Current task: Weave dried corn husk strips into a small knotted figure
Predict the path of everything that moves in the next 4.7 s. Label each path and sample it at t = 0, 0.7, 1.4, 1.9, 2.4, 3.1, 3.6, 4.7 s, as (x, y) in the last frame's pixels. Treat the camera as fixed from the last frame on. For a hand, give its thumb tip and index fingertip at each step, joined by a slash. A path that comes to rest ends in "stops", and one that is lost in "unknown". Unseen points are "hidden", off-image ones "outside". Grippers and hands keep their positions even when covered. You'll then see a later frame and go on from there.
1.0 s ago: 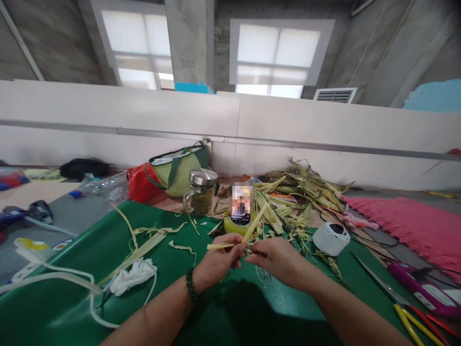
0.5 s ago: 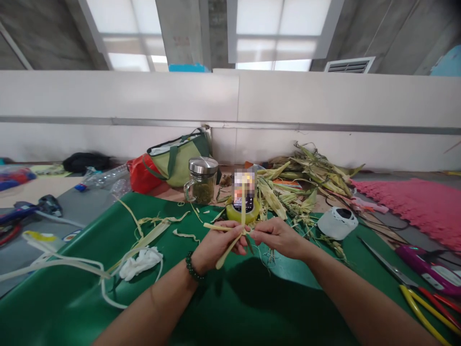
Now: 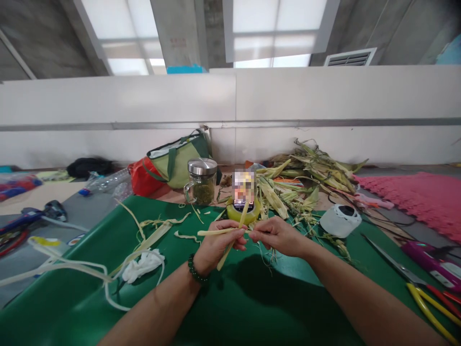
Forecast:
left hand: (249, 228)/(246, 228) (244, 217)/(245, 224) (247, 224)/(246, 236) (251, 224)/(251, 227) (252, 227)/(254, 221) (248, 224)/(249, 224) (246, 223)/(244, 223) (248, 229)/(247, 230)
right hand: (246, 234)/(262, 247) (250, 232)/(264, 243) (260, 214)/(265, 221) (246, 231)/(244, 233) (244, 228)/(245, 232) (248, 229)/(250, 235) (240, 240)/(237, 238) (248, 225)/(249, 230)

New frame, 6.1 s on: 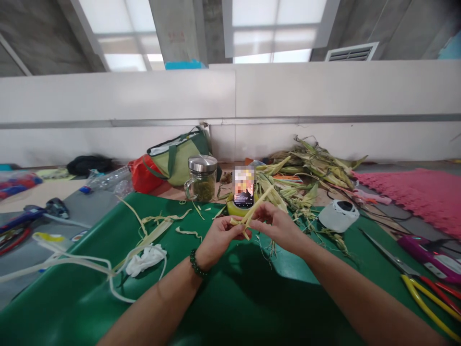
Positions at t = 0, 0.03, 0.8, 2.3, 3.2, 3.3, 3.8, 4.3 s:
pale yellow woven corn husk strips: (245, 222) (245, 222) (244, 224) (244, 226) (243, 225) (243, 225) (245, 227) (247, 243)
left hand: (252, 225)/(251, 227) (252, 226)/(252, 227) (253, 227)/(251, 225) (255, 227)/(251, 237) (253, 226)/(249, 235) (253, 226)/(250, 235) (254, 228)/(251, 237) (267, 241)/(257, 251)
right hand: (249, 223)/(253, 218) (249, 223)/(252, 215) (247, 219)/(250, 208) (246, 223)/(253, 230) (249, 220)/(253, 226) (253, 217)/(254, 222) (258, 221)/(243, 215) (251, 244)/(248, 249)

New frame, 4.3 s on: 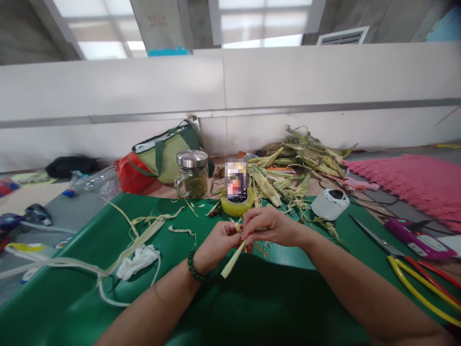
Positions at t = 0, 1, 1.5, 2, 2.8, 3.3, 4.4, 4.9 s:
pale yellow woven corn husk strips: (240, 238) (234, 223) (233, 221) (229, 216) (234, 218) (237, 219) stops
left hand: (259, 235)/(251, 245) (241, 215)/(243, 219) (241, 214)/(243, 217) (234, 212)/(232, 220) (237, 213)/(240, 216) (241, 214)/(242, 220) (242, 215)/(244, 220) (246, 218)/(241, 221)
right hand: (243, 240)/(241, 244) (255, 222)/(243, 229) (243, 215)/(246, 212) (254, 219)/(242, 225) (241, 220)/(244, 230) (242, 227)/(249, 231) (242, 225)/(245, 236) (245, 226)/(250, 237)

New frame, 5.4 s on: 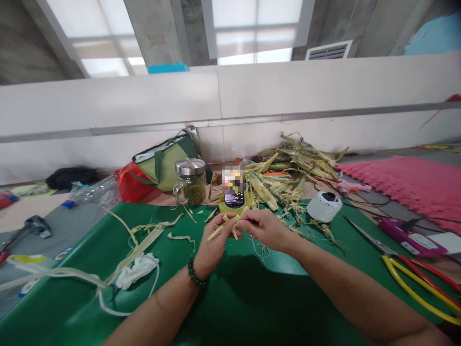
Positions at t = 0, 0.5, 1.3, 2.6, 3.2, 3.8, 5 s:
pale yellow woven corn husk strips: (233, 222) (232, 223) (239, 228) (230, 223) (231, 226) (232, 231) (234, 231)
left hand: (239, 220)/(238, 220) (241, 221)/(240, 230) (245, 229)/(246, 231) (237, 222)/(232, 224) (239, 222)/(234, 226) (239, 232)/(237, 235) (241, 227)/(233, 230)
right hand: (238, 223)/(242, 235) (235, 221)/(242, 219) (247, 217)/(239, 217) (237, 225)/(235, 223) (233, 224)/(239, 220) (237, 223)/(233, 223) (235, 220)/(238, 227)

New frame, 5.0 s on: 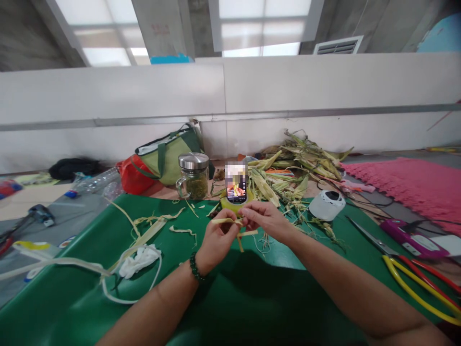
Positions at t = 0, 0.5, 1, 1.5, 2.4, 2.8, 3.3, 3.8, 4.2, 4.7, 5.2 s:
pale yellow woven corn husk strips: (238, 225) (242, 228) (237, 226) (239, 218) (239, 216) (236, 219) (232, 227) (234, 233) (230, 229) (238, 234) (234, 234)
left hand: (245, 222)/(237, 225) (248, 225)/(241, 227) (237, 211)/(234, 219) (245, 225)/(234, 219) (242, 224)/(237, 204) (242, 216)/(241, 221) (242, 221)/(237, 233) (247, 228)/(241, 243) (241, 220)/(239, 229) (241, 230)/(236, 249) (245, 230)/(239, 249)
right hand: (239, 214)/(242, 222) (244, 218)/(249, 226) (243, 213)/(248, 222) (246, 206)/(250, 215) (243, 209)/(247, 217) (240, 217)/(243, 224) (243, 218)/(246, 224) (241, 227)/(256, 238) (236, 228)/(246, 245) (244, 236)/(260, 243) (236, 236)/(244, 247)

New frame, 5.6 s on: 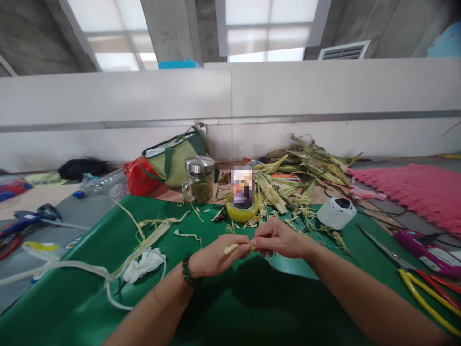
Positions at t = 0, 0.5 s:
right hand: (249, 243)/(261, 256) (252, 245)/(271, 254)

